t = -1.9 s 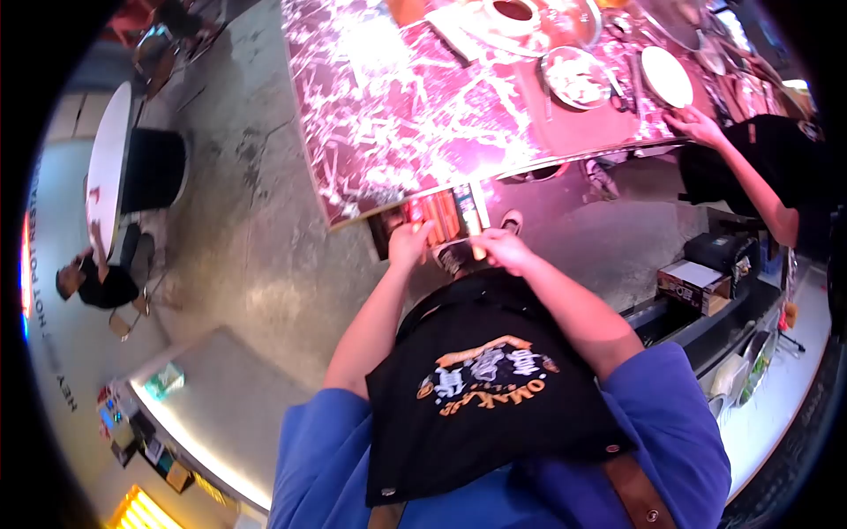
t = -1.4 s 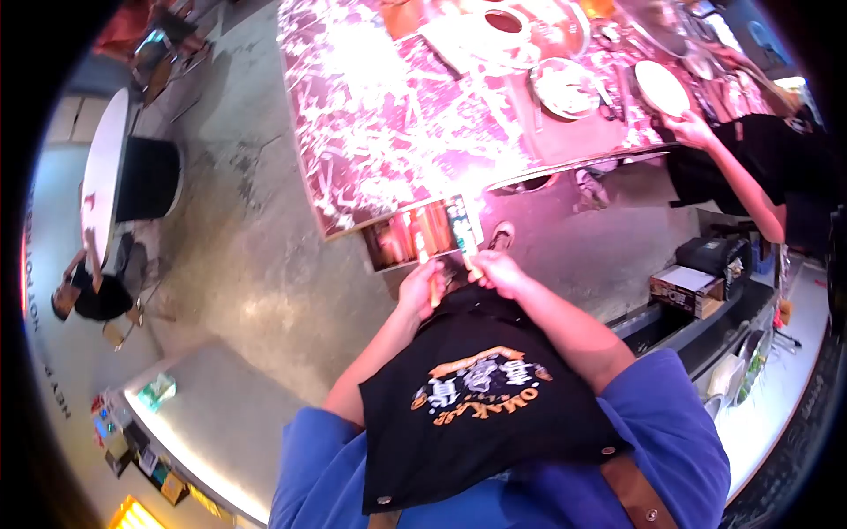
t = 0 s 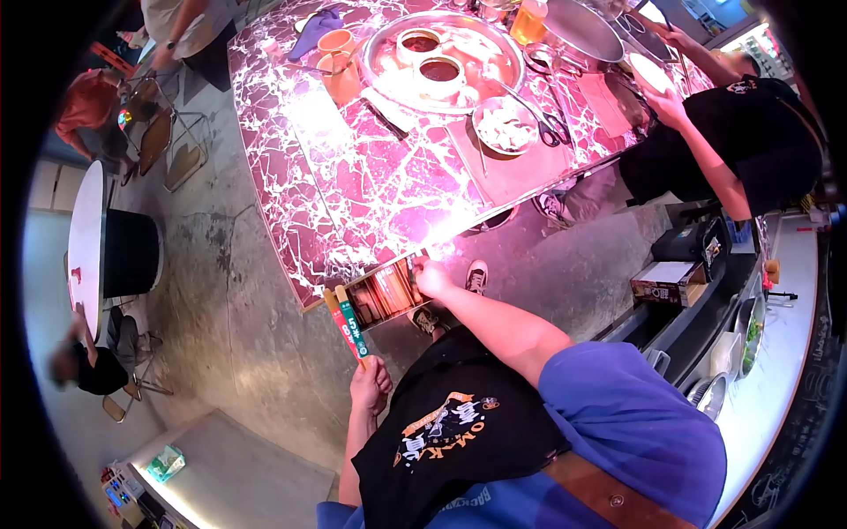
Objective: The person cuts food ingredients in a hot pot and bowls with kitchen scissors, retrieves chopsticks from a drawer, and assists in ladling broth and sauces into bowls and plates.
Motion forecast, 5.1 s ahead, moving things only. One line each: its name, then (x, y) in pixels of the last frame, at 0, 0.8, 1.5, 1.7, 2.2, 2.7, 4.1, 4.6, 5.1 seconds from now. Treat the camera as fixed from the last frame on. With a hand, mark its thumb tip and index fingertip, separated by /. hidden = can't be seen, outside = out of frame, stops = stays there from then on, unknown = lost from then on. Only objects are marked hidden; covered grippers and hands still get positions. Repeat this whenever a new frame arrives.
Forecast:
black-handled kitchen scissors: (541, 118) (541, 118) (541, 118) (541, 118) (541, 118) (541, 118) (533, 110) (541, 76) (548, 86)
bunch of chopsticks in red and green sleeves: (349, 325) (354, 319) (402, 285) (403, 281) (401, 274) (370, 302) (370, 203) stops
chopstick pair in a pale green sleeve: hidden hidden (426, 290) (428, 289) (431, 277) (429, 282) (349, 207) stops
left hand: (372, 356)/(379, 362) (379, 351)/(385, 356) (419, 310)/(417, 308) (426, 306)/(427, 306) (412, 288)/(418, 289) (396, 332)/(401, 328) (472, 156)/(462, 153) (479, 150)/(470, 149) (475, 164)/(474, 163)
right hand: (414, 271)/(414, 267) (409, 277)/(414, 281) (431, 303)/(430, 313) (436, 313)/(434, 322) (440, 281)/(445, 294) (477, 321)/(472, 332) (549, 130)/(549, 117) (554, 88)/(550, 78) (572, 104)/(564, 91)

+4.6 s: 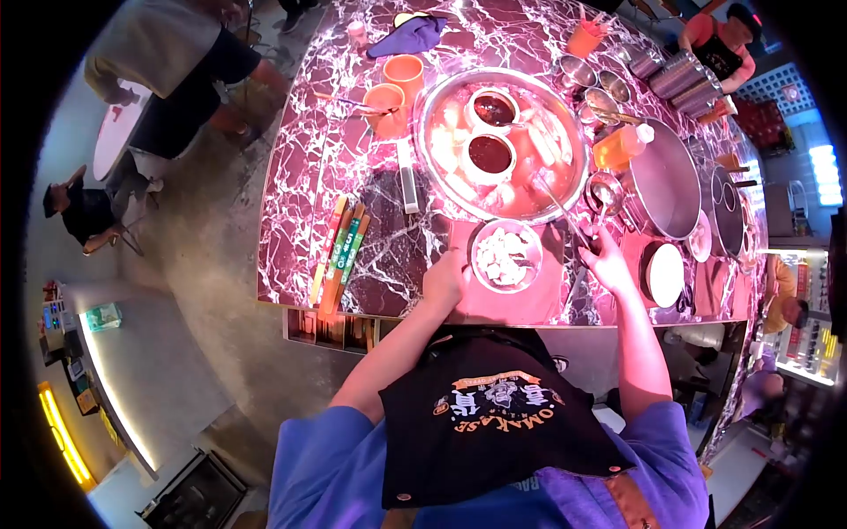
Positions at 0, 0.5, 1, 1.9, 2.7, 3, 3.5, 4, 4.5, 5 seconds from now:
black-handled kitchen scissors: (576, 230) (575, 245) (680, 330) (731, 332) (750, 269) (756, 266) (755, 271) (761, 260) (757, 253) (758, 251)
thin metal skewer: (466, 266) (456, 271) (564, 298) (674, 327) (748, 263) (747, 259) (745, 253) (739, 246) (748, 251) (744, 245)
left hand: (467, 265)/(460, 259) (453, 278)/(454, 275) (516, 306)/(521, 303) (666, 335)/(666, 334) (745, 284)/(744, 280) (753, 255)/(750, 251) (743, 258)/(740, 254) (738, 252)/(736, 249) (746, 261)/(746, 255) (743, 251)/(740, 246)
right hand: (580, 250)/(585, 235) (586, 276)/(590, 256) (668, 350)/(678, 335) (724, 341)/(726, 339) (749, 278)/(751, 272) (756, 275)/(755, 271) (753, 284)/(756, 274) (760, 272)/(763, 260) (758, 264)/(757, 253) (760, 264)/(759, 253)

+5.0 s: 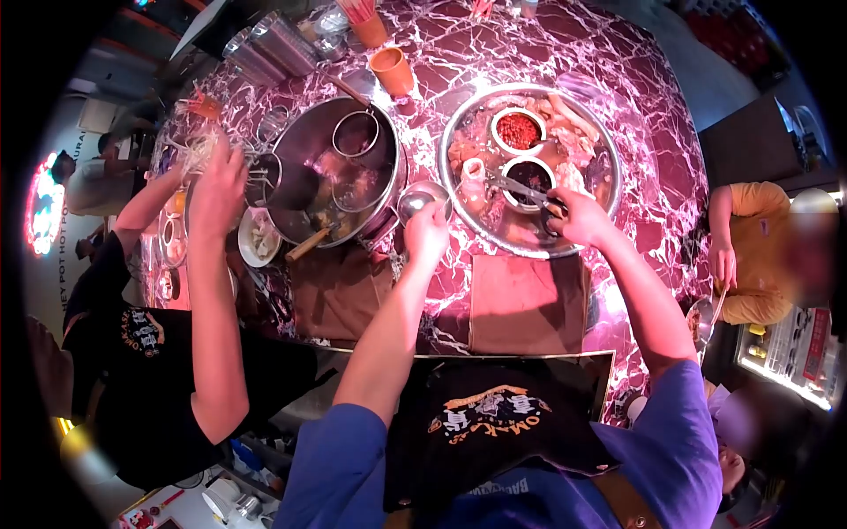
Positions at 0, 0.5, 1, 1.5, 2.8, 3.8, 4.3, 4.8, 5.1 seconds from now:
black-handled kitchen scissors: (527, 193) (517, 194) (514, 195) (516, 202) (510, 200) (515, 194) (518, 184) (517, 179) (525, 178)
left hand: (440, 210)/(437, 203) (434, 215)/(433, 207) (438, 213)/(438, 206) (436, 213)/(435, 206) (441, 211)/(442, 205) (422, 208)/(426, 203) stops
right hand: (552, 223)/(552, 196) (539, 224)/(542, 195) (536, 223)/(539, 199) (542, 229)/(541, 205) (522, 230)/(532, 208) (539, 229)/(541, 196) (544, 215)/(538, 182) (546, 200)/(535, 174) (554, 207)/(545, 172)

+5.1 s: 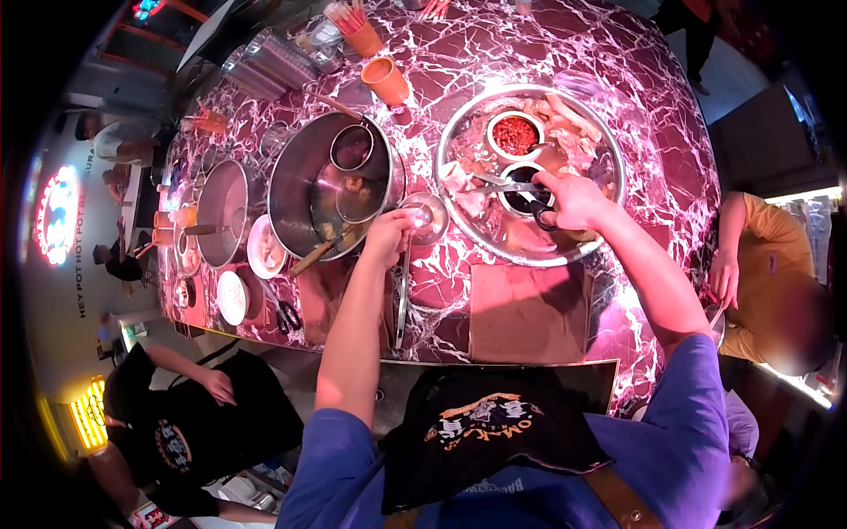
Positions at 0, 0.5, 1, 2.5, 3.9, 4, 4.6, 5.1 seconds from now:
black-handled kitchen scissors: (517, 188) (510, 181) (510, 177) (514, 189) (507, 213) (503, 214) (505, 217) (532, 288)
thin metal skewer: (434, 202) (440, 198) (440, 198) (447, 201) (448, 209) (450, 212) (452, 206) (411, 238)
pale ring-shaped piece of meat: (455, 176) (461, 175) (463, 174) (464, 175) (464, 185) (467, 186) (466, 184) (427, 206)
left hand: (411, 219)/(417, 215) (416, 210)/(421, 207) (421, 210)/(428, 205) (427, 208)/(434, 205) (436, 227)/(443, 220) (439, 228)/(445, 220) (438, 227)/(443, 220) (401, 263)/(405, 252)
right hand: (549, 216)/(539, 180) (531, 206)/(525, 175) (536, 200)/(524, 172) (545, 221)/(542, 189) (528, 239)/(528, 209) (524, 238)/(522, 211) (522, 243)/(522, 215) (534, 311)/(535, 287)

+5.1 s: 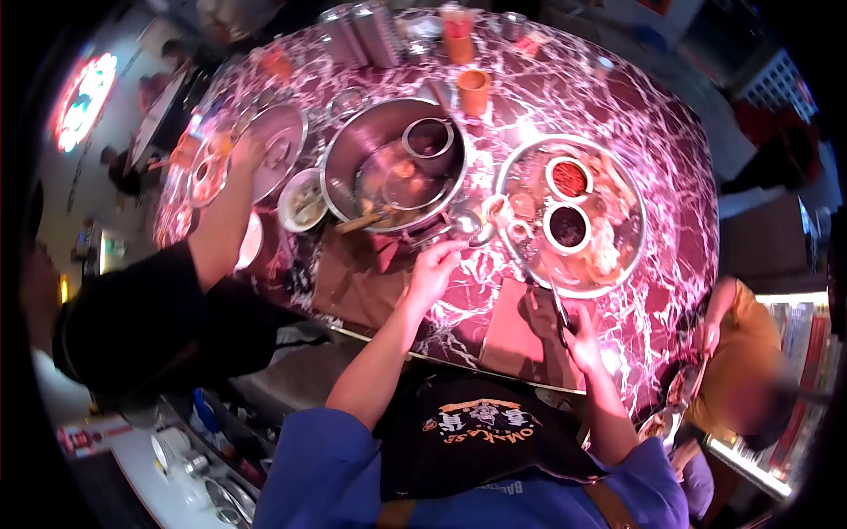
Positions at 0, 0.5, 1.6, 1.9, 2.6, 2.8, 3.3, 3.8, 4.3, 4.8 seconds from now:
black-handled kitchen scissors: (560, 308) (408, 383) (174, 324) (163, 273) (155, 236) (158, 232) stops
thin metal skewer: (474, 233) (324, 397) (152, 301) (156, 251) (165, 226) stops
pale ring-shaped piece of meat: (496, 210) (329, 382) (150, 288) (158, 240) (167, 222) stops
left hand: (458, 253)/(463, 244) (316, 411)/(317, 401) (152, 311)/(154, 307) (154, 258)/(156, 254) (161, 230)/(165, 228) (160, 231)/(164, 229) (155, 226)/(160, 225) (155, 220)/(160, 219) (156, 221)/(161, 219) (159, 227)/(163, 227)
right hand: (556, 328)/(562, 308) (422, 397)/(405, 376) (175, 336)/(178, 324) (165, 291)/(165, 277) (152, 250)/(155, 238) (155, 246)/(159, 234) stops

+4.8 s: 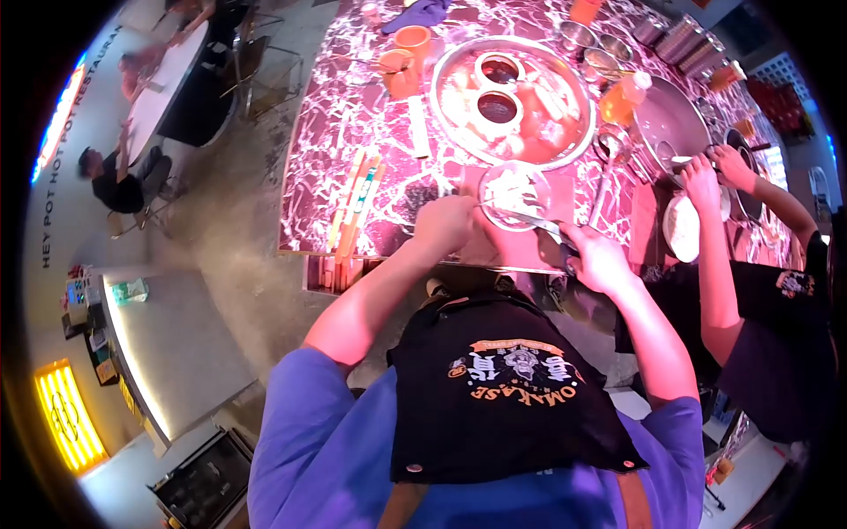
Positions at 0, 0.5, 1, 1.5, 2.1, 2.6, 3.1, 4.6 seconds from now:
black-handled kitchen scissors: (547, 226) (557, 214) (567, 222) (554, 243) (550, 241) (568, 233) (559, 235) (552, 238)
thin metal skewer: (487, 202) (493, 209) (488, 206) (476, 214) (486, 217) (495, 218) (477, 211) (491, 194)
left hand: (472, 210)/(472, 208) (473, 215)/(475, 207) (470, 213)/(472, 207) (453, 226)/(458, 220) (458, 224)/(467, 216) (475, 216)/(483, 213) (456, 225)/(460, 218) (462, 205)/(461, 208)
right hand: (576, 260)/(567, 224) (586, 243)/(577, 212) (598, 256)/(589, 223) (589, 260)/(569, 260) (579, 249)/(564, 259) (582, 243)/(571, 238) (578, 264)/(568, 238) (569, 270)/(567, 239)

